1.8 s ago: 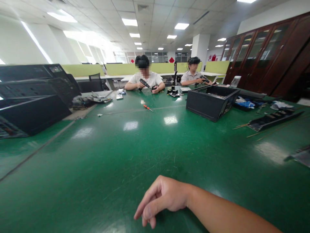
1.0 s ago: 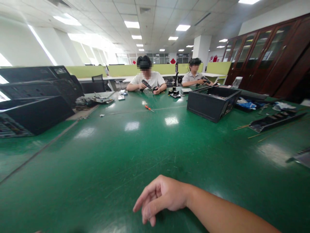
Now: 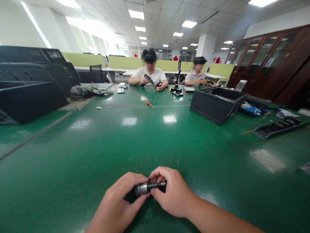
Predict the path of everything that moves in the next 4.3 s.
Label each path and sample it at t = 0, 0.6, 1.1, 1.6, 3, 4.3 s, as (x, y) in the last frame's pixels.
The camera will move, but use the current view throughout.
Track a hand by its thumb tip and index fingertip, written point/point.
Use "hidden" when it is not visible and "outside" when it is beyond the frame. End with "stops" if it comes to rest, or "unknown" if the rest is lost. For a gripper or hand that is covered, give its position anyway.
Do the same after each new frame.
small coil spring: (155, 186) (153, 183) (154, 184) (153, 183) (154, 181) (155, 180)
left hand: (147, 191)/(149, 185) (145, 190)/(147, 183) (145, 189)/(147, 183) (144, 189)/(146, 182) (143, 187)/(145, 180) (141, 187)/(143, 179)
right hand: (155, 191)/(150, 184) (151, 190)/(149, 185) (150, 184)/(152, 191) (151, 188)/(150, 188) (151, 186)/(150, 186) (153, 184)/(152, 186)

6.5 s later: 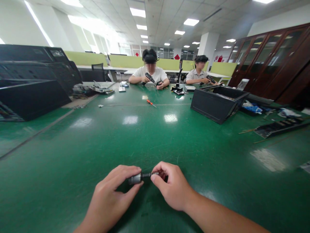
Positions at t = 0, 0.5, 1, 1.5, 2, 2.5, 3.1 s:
left hand: (140, 180)/(141, 172) (140, 180)/(141, 171) (138, 180)/(139, 171) (137, 179)/(138, 171) (136, 179)/(137, 170) stops

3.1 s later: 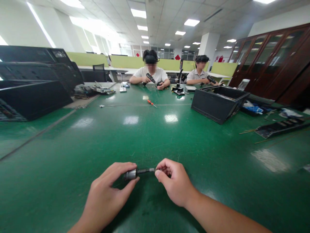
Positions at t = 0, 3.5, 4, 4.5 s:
right hand: (156, 172)/(155, 175) (140, 215)/(137, 209) (139, 220)/(136, 211) (153, 186)/(150, 167)

